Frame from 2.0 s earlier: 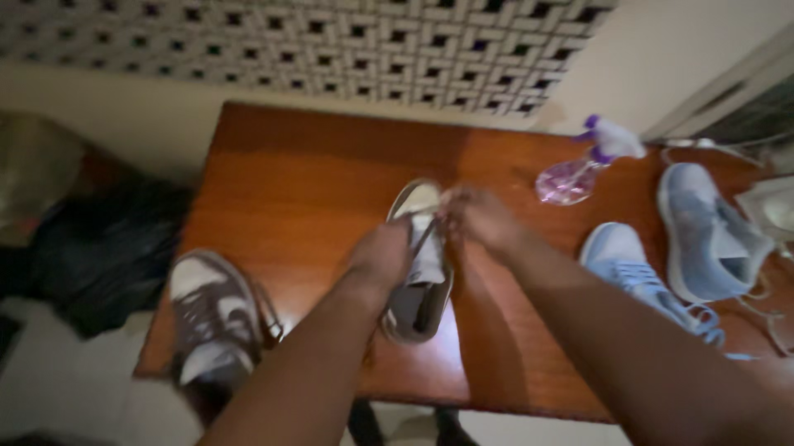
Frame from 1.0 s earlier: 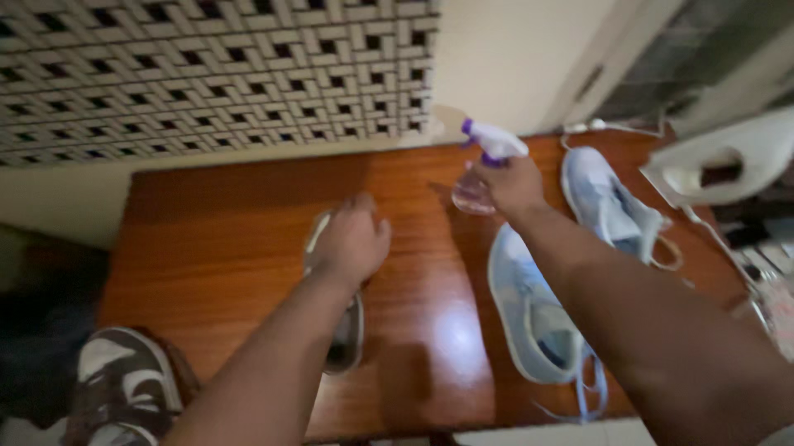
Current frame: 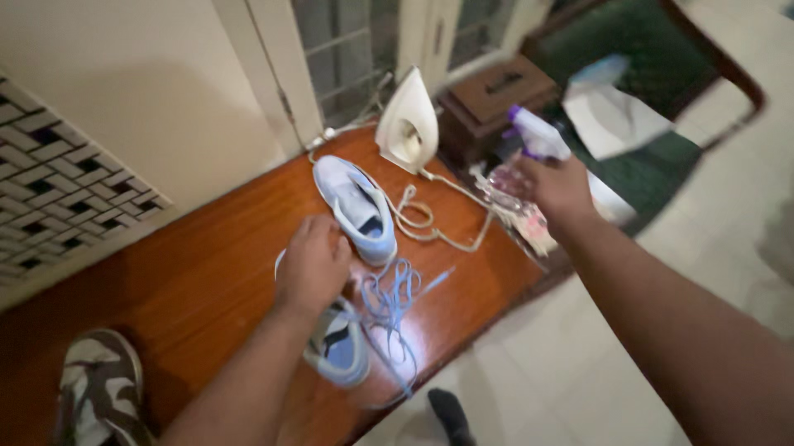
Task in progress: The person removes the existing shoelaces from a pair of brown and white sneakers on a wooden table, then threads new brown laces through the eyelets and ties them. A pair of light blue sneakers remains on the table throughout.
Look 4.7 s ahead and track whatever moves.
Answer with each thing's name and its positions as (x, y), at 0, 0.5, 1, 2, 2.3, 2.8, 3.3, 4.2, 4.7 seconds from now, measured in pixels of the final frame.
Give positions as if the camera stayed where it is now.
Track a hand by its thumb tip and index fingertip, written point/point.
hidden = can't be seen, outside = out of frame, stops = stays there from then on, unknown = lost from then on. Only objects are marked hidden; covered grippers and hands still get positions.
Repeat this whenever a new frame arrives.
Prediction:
pink spray bottle with white and purple trigger: (521, 162) (454, 179) stops
brown and white sneaker: (102, 394) (102, 394) (102, 394) outside outside outside outside outside outside
brown shoelace: (87, 390) (87, 390) (87, 390) (114, 393) (136, 388) (163, 359) (145, 398) (136, 396) (192, 301)
left hand: (343, 240)/(333, 227) (352, 231)/(339, 227) (304, 262)/(288, 256) (111, 439)/(92, 435) (113, 435)/(105, 419) outside/(104, 438) (111, 445)/(119, 439) outside/(108, 444) outside
right hand: (518, 160)/(519, 154) (458, 174)/(456, 167) (471, 184)/(480, 181) (89, 382)/(60, 373) (103, 383)/(90, 379) (139, 314)/(151, 316) (122, 387)/(99, 385) (104, 388)/(85, 389) (171, 222)/(189, 224)

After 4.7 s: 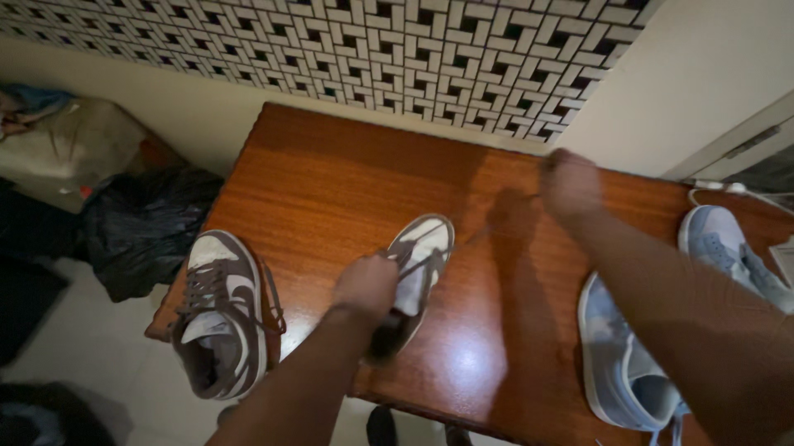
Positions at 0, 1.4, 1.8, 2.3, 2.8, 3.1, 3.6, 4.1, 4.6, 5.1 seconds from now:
brown and white sneaker: (413, 282) (403, 282) (394, 281) (379, 276) (376, 272) (378, 273) (378, 273) (383, 271) (367, 267) (358, 263)
brown shoelace: (484, 225) (441, 243) (462, 235) (563, 227) (552, 228) (556, 225) (559, 226) (553, 229) stops
left hand: (385, 280)/(385, 281) (378, 281)/(379, 277) (368, 280)/(367, 277) (354, 271)/(355, 266) (353, 269)/(354, 268) (354, 265)/(355, 264) (354, 266)/(355, 266) (356, 263)/(358, 261) (348, 262)/(348, 260) (344, 280)/(353, 252)
right hand: (547, 164)/(553, 175) (437, 243)/(429, 230) (471, 231)/(475, 230) (640, 200)/(667, 187) (414, 234)/(412, 236) (495, 239)/(502, 241) (404, 245)/(408, 232) (464, 235)/(461, 231) (475, 232)/(505, 215) (382, 275)/(385, 247)

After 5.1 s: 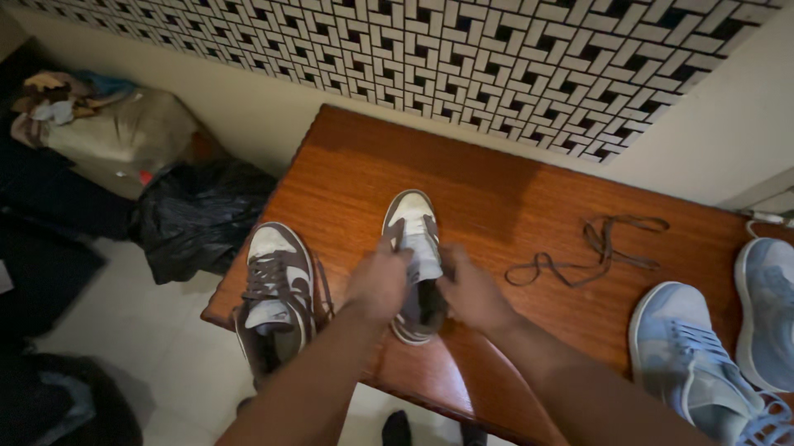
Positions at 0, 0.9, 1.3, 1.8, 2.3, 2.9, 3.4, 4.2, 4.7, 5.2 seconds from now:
brown and white sneaker: (417, 264) (406, 277) (421, 279) (439, 265) (471, 275) (471, 275) (471, 275) (471, 275) (487, 277) (356, 212)
brown and white sneaker: (275, 297) (265, 305) (280, 305) (364, 273) (378, 264) (386, 263) (391, 271) (390, 277) (397, 281) (459, 287)
brown shoelace: (266, 278) (266, 278) (266, 278) (266, 278) (266, 278) (391, 240) (394, 244) (400, 250) stops
left hand: (403, 278)/(412, 253) (299, 289)/(304, 258) (271, 314)/(261, 275) (337, 277)/(352, 242) (366, 280)/(366, 247) (359, 266)/(363, 250) (371, 274)/(369, 255) (370, 294)/(361, 270) (383, 290)/(379, 272) (410, 327)/(420, 299)
right hand: (438, 278)/(441, 251) (381, 268)/(379, 248) (288, 324)/(293, 284) (402, 266)/(413, 239) (405, 245)/(406, 245) (391, 239)/(392, 252) (409, 249)/(404, 253) (507, 264)/(540, 281) (511, 284)/(521, 277) (367, 208)/(387, 205)

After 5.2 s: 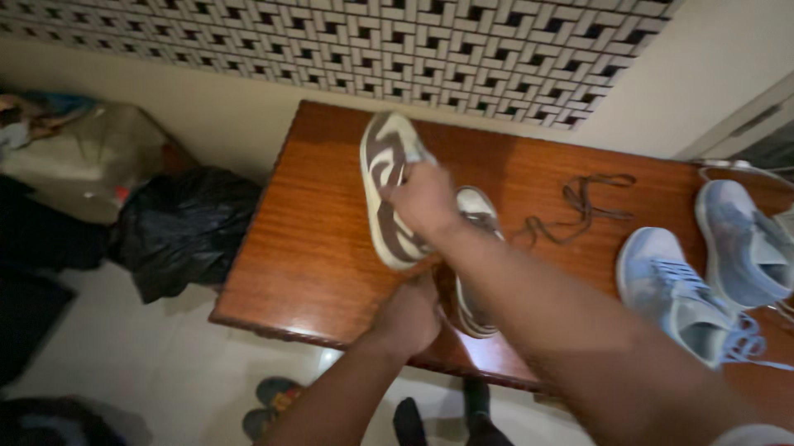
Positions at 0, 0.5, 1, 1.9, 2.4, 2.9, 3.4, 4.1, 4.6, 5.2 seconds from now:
brown and white sneaker: (395, 188) (380, 230) (388, 233) stops
brown and white sneaker: (478, 260) (478, 260) (493, 269) (481, 270) (478, 259) (487, 259) (484, 259) (492, 263) stops
brown shoelace: (484, 227) (484, 227) (491, 237) (473, 250) (476, 236) (485, 236) (491, 228) (491, 239) (511, 232) (498, 234)
left hand: (436, 300)/(439, 274) (407, 320)/(405, 320) (483, 256)/(470, 244) (454, 266)/(451, 256) (453, 259)/(452, 251) (465, 256)/(459, 252) stops
right hand: (384, 190)/(400, 186) (353, 250)/(363, 246) (479, 243)/(472, 227) (459, 251)/(453, 250) (472, 229)/(467, 223) (482, 256)/(484, 248) (509, 242)/(508, 238) (481, 253)/(475, 246) (565, 218)/(571, 201) (482, 252)/(480, 233)

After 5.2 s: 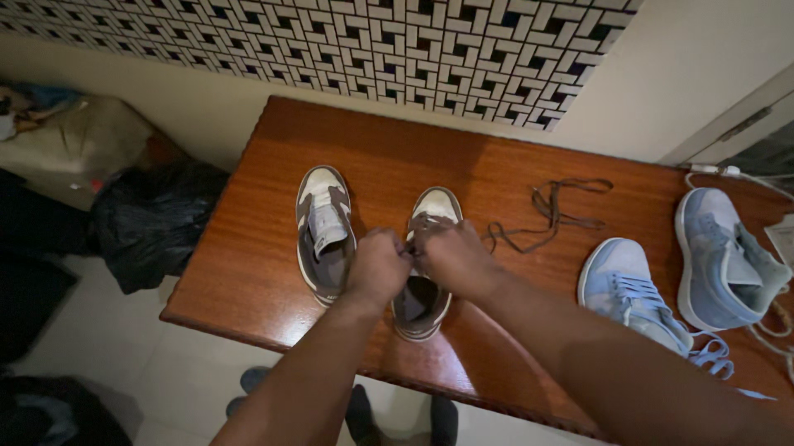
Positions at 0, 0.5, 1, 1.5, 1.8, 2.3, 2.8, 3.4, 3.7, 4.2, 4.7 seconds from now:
brown and white sneaker: (427, 264) (440, 264) (443, 266) (444, 265) (445, 264) (441, 258) (443, 256) (443, 254) (436, 256) stops
brown shoelace: (422, 238) (440, 234) (452, 236) (464, 248) (460, 237) (437, 231) (444, 227) (429, 221) (429, 226) (430, 225) (436, 227)
left hand: (404, 256)/(399, 250) (418, 261)/(418, 250) (428, 256)/(419, 249) (452, 251)/(465, 235) (450, 252)/(448, 253) (401, 198)/(403, 208) (432, 226)/(430, 235) (318, 199)/(319, 198) (345, 215)/(339, 196) (377, 226)/(381, 217) (357, 214)/(359, 211)
right hand: (415, 256)/(415, 236) (465, 242)/(467, 238) (487, 238)/(496, 236) (459, 275)/(476, 265) (468, 276)/(478, 274) (465, 270)/(476, 265) (463, 269)/(480, 266) (473, 254)/(479, 262) (453, 260)/(467, 265) (448, 243)/(452, 237) (591, 158)/(593, 166)

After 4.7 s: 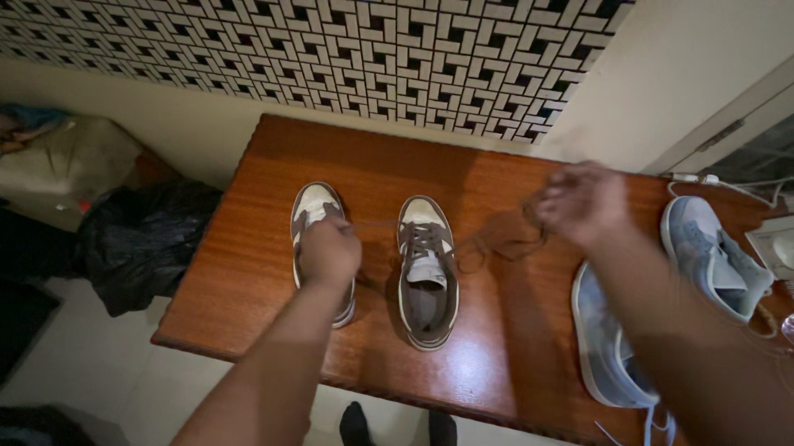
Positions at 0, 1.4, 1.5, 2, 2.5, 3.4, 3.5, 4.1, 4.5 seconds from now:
brown shoelace: (426, 240) (415, 252) (411, 248) (413, 252) (425, 244) (419, 241) (426, 240) (425, 244) (460, 254)
left hand: (347, 229)/(349, 227) (379, 245)/(380, 227) (377, 241)/(382, 237) (411, 279)/(402, 273) (403, 269)/(392, 262) (408, 271)/(395, 272) (409, 265)/(398, 267) stops
right hand: (572, 170)/(575, 178) (419, 266)/(423, 259) (421, 261)/(424, 255) (420, 270)/(419, 262) (432, 248)/(432, 233) (434, 258)/(434, 254) (444, 243)/(449, 237) (433, 262)/(434, 257) (530, 214)/(528, 220)

